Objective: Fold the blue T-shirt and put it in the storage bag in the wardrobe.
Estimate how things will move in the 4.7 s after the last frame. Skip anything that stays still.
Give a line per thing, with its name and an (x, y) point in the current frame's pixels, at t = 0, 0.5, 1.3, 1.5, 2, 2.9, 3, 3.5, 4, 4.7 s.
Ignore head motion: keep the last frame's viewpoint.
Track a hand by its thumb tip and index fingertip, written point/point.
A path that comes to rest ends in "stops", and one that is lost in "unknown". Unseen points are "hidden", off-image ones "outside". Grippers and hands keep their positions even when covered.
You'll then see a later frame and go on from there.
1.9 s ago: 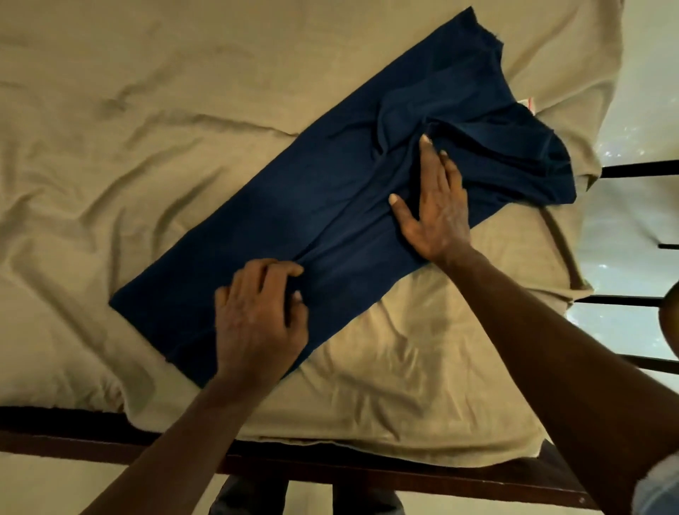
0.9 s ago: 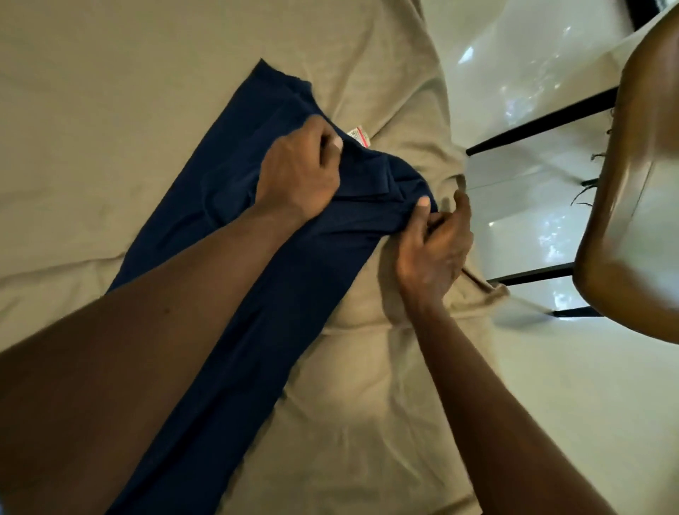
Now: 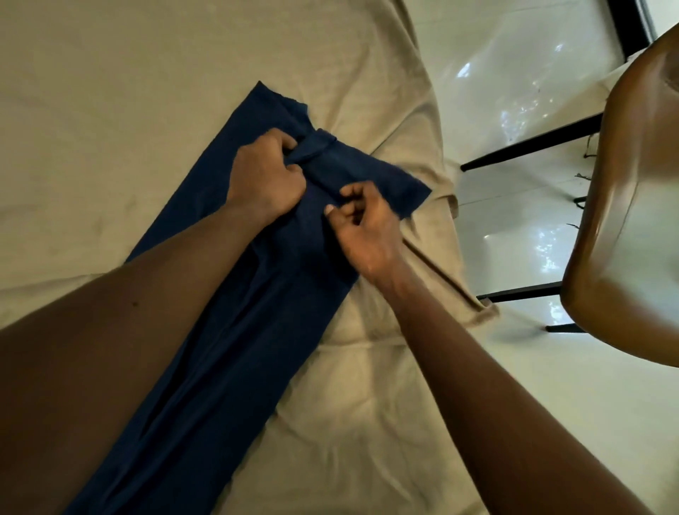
blue T-shirt: (260, 297) (254, 301) (243, 316) (243, 326) (234, 323) (259, 299) (253, 310) (247, 310) (208, 329) (233, 321)
left hand: (289, 162)/(292, 146) (309, 208)/(324, 182) (296, 265)/(277, 211) (260, 259)/(279, 222) (292, 264)/(275, 277) (333, 148)/(334, 136) (334, 166)/(336, 140) (41, 463)/(0, 449) outside (68, 392)/(69, 387)
right hand: (331, 207)/(343, 197) (360, 158)/(327, 190) (355, 198)/(383, 140) (367, 193)/(377, 134) (351, 220)/(358, 183) (429, 196)/(427, 175) (420, 204)/(442, 172) (179, 503)/(207, 492) outside/(203, 500) (194, 482)/(218, 481)

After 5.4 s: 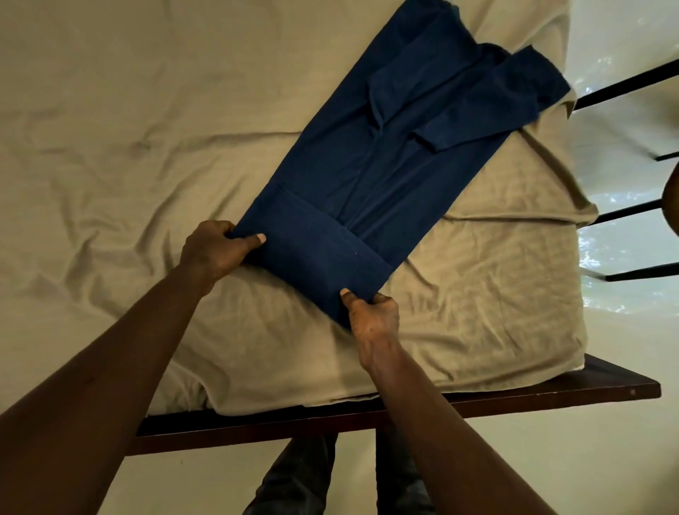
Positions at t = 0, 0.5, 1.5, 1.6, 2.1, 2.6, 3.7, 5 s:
blue T-shirt: (398, 170) (438, 129) (407, 172) (400, 185) (426, 138) (419, 123) (408, 210) (406, 209)
left hand: (264, 236)/(248, 242) (306, 128)/(310, 133) (303, 227)/(296, 231) (295, 240)/(291, 246) (381, 48)/(378, 68) (507, 127)/(460, 125) (326, 162)/(304, 168) (318, 199)/(303, 213)
right hand: (341, 288)/(352, 292) (428, 248)/(431, 241) (442, 248)/(440, 253) (452, 265)/(465, 258) (523, 143)/(507, 145) (473, 164)/(471, 148) (504, 179)/(512, 180) (482, 198)/(496, 200)

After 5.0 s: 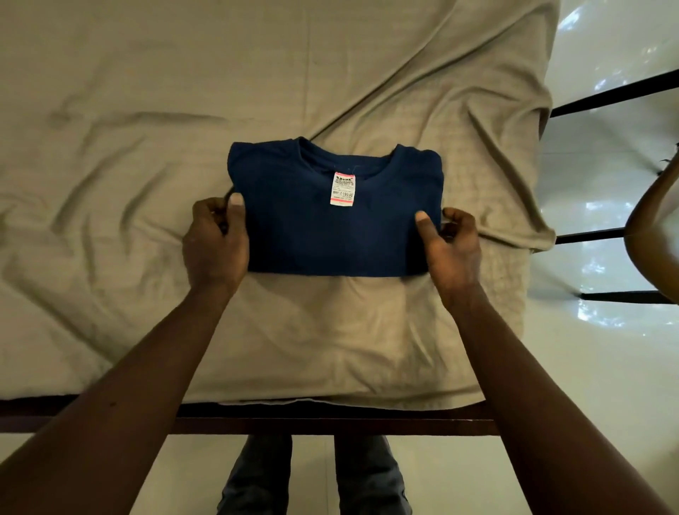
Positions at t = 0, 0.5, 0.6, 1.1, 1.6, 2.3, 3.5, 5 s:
left hand: (237, 196)/(228, 207) (274, 174)/(268, 170) (211, 145)/(226, 134) unknown
right hand: (420, 211)/(441, 213) (432, 219)/(445, 216) (480, 234)/(500, 220) unknown

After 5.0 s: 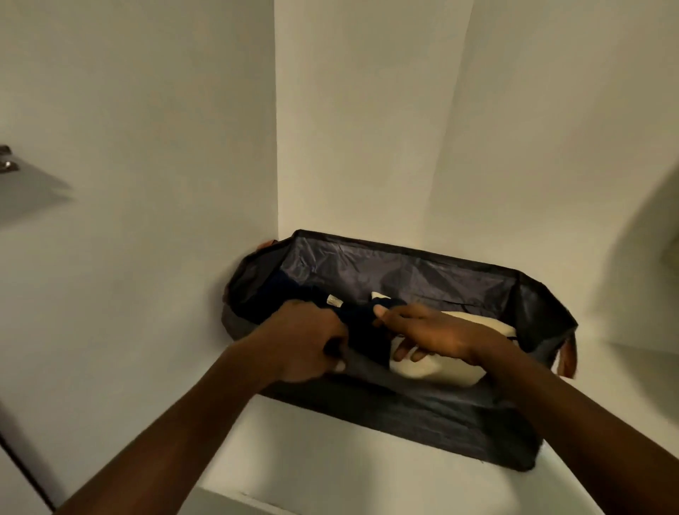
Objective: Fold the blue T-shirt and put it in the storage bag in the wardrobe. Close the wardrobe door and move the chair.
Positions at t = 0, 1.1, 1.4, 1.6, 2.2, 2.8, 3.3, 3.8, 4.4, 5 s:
light wood wardrobe door: (16, 486) (16, 486) (16, 486) (16, 486) (16, 486) (16, 486) (16, 486) (16, 486) (16, 486) outside

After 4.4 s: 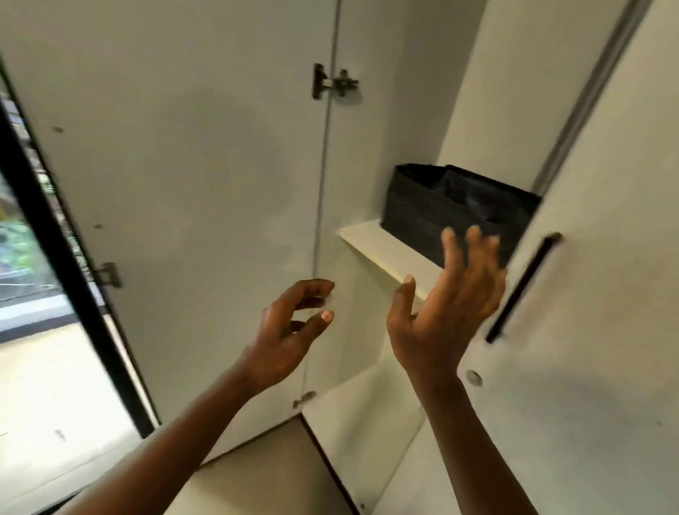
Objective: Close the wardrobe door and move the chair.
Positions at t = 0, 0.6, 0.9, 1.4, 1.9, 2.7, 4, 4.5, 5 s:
light wood wardrobe door: (191, 212) (163, 94) (157, 95) (127, 125) (373, 139) (417, 177) hidden hidden hidden
left hand: (330, 306)/(329, 283) (60, 126)/(27, 103) (60, 120)/(59, 126) (115, 149)/(139, 160) (453, 196)/(449, 132) (526, 196)/(532, 148) unknown
right hand: (412, 278)/(452, 234) (51, 178)/(65, 104) (47, 178)/(76, 107) (128, 205)/(173, 123) (446, 249)/(548, 194) (523, 245)/(602, 205) outside outside outside

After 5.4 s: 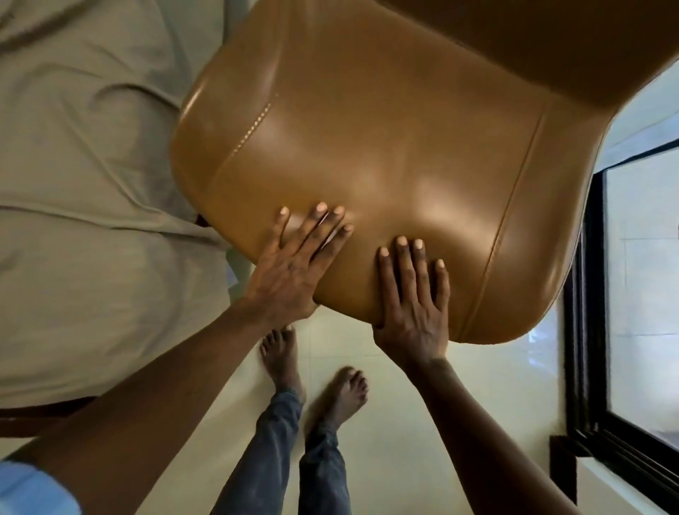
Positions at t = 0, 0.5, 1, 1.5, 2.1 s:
left hand: (320, 290)/(341, 222) (350, 180)/(349, 85) outside outside outside
right hand: (386, 306)/(393, 252) (411, 180)/(413, 103) outside outside outside

